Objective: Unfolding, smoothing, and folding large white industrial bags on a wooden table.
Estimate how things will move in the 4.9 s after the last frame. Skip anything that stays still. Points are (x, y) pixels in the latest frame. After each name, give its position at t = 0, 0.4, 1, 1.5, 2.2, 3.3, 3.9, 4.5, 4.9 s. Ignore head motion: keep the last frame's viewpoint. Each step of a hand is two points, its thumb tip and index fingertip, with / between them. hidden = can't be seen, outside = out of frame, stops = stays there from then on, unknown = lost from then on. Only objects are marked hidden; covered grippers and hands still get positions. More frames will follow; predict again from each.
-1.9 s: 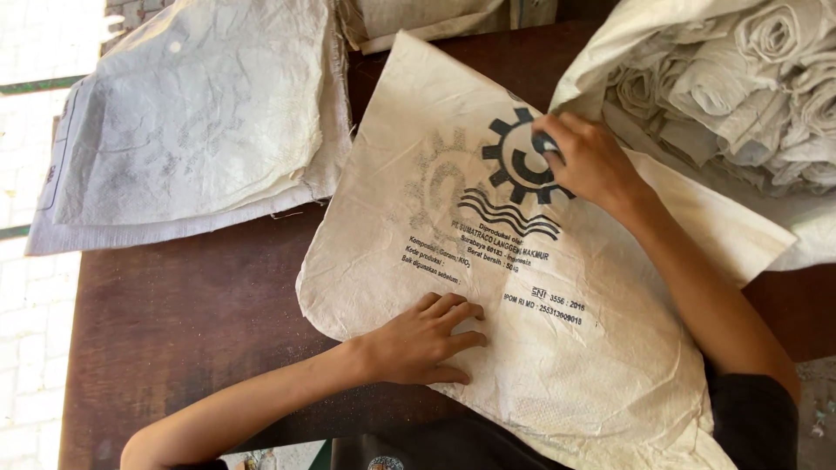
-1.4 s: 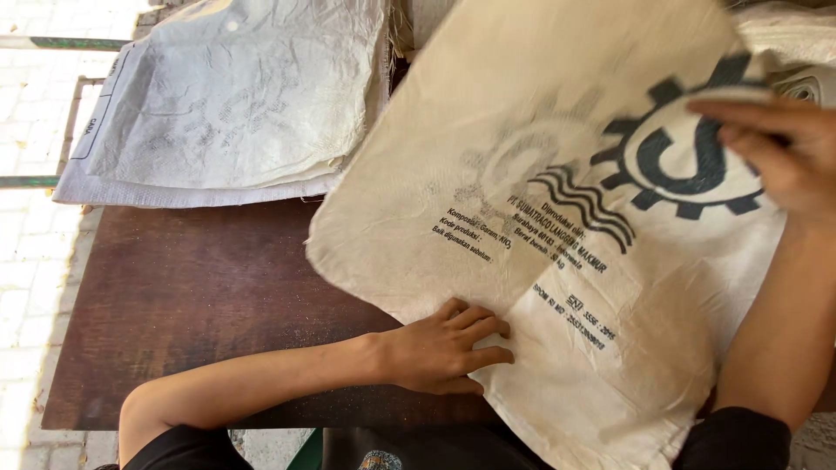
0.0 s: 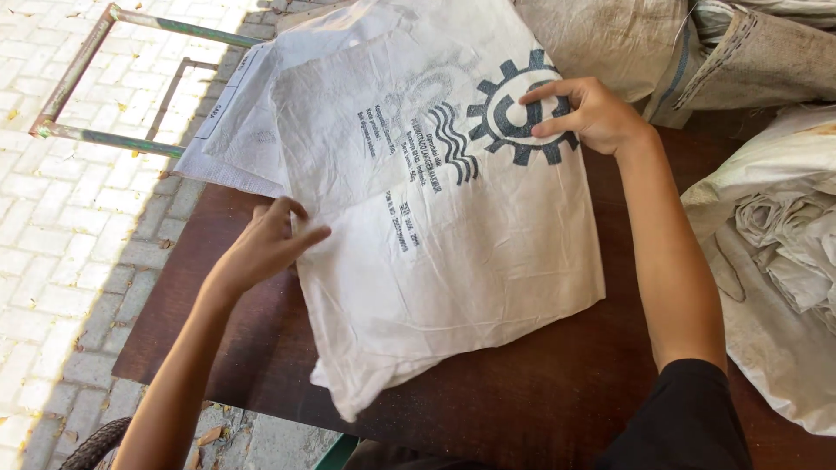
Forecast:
white sack with gear logo: (434, 189) (430, 175) (357, 79) (362, 98) stops
left hand: (329, 237)/(307, 220) (332, 253)/(327, 230) (268, 71)/(243, 31) (366, 166)/(356, 133) (419, 151)/(408, 122) outside outside outside outside
right hand: (534, 131)/(521, 98) (531, 81)/(523, 39) outside (436, 73)/(442, 39) (473, 178)/(465, 150) outside (823, 277)/outside (815, 272)/outside (806, 275)/outside

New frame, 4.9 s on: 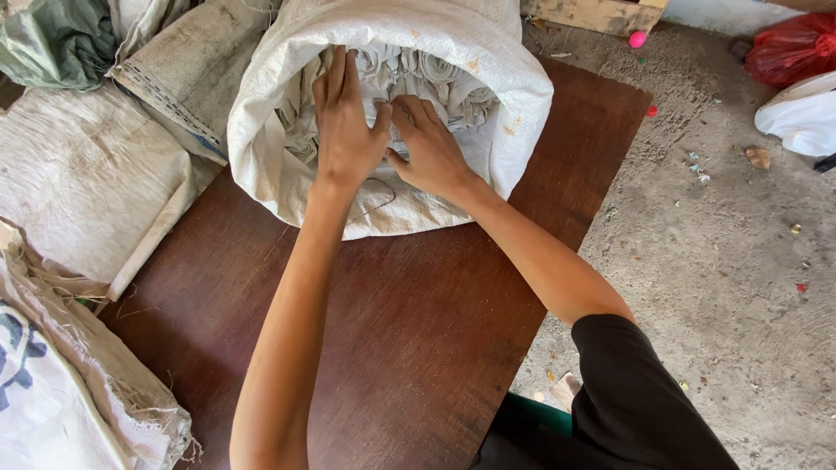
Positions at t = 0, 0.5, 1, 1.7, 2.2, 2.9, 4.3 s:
plain white woven sack: (370, 89) (357, 91) (334, 151) (307, 264) (325, 302) (340, 301) (343, 270)
left hand: (378, 106)/(348, 52) (378, 176)/(340, 126) (331, 264)/(319, 261) (330, 329)/(302, 290) (321, 388)/(298, 376) (264, 405)/(258, 384) (212, 411)/(188, 396)
right hand: (389, 152)/(387, 104) (397, 135)/(391, 125) (373, 157)/(363, 139) (376, 286)/(335, 251) (369, 244)/(346, 202) (412, 214)/(390, 150) (318, 239)/(304, 215)

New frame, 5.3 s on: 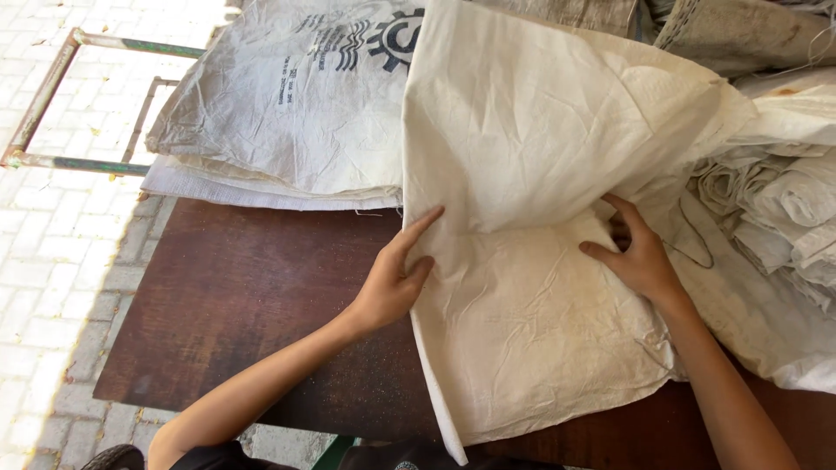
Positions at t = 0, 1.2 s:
plain white woven sack: (536, 222) (328, 87)
left hand: (429, 259)/(437, 209) (338, 117)/(313, 85)
right hand: (580, 244)/(607, 192) (401, 66)/(426, 34)

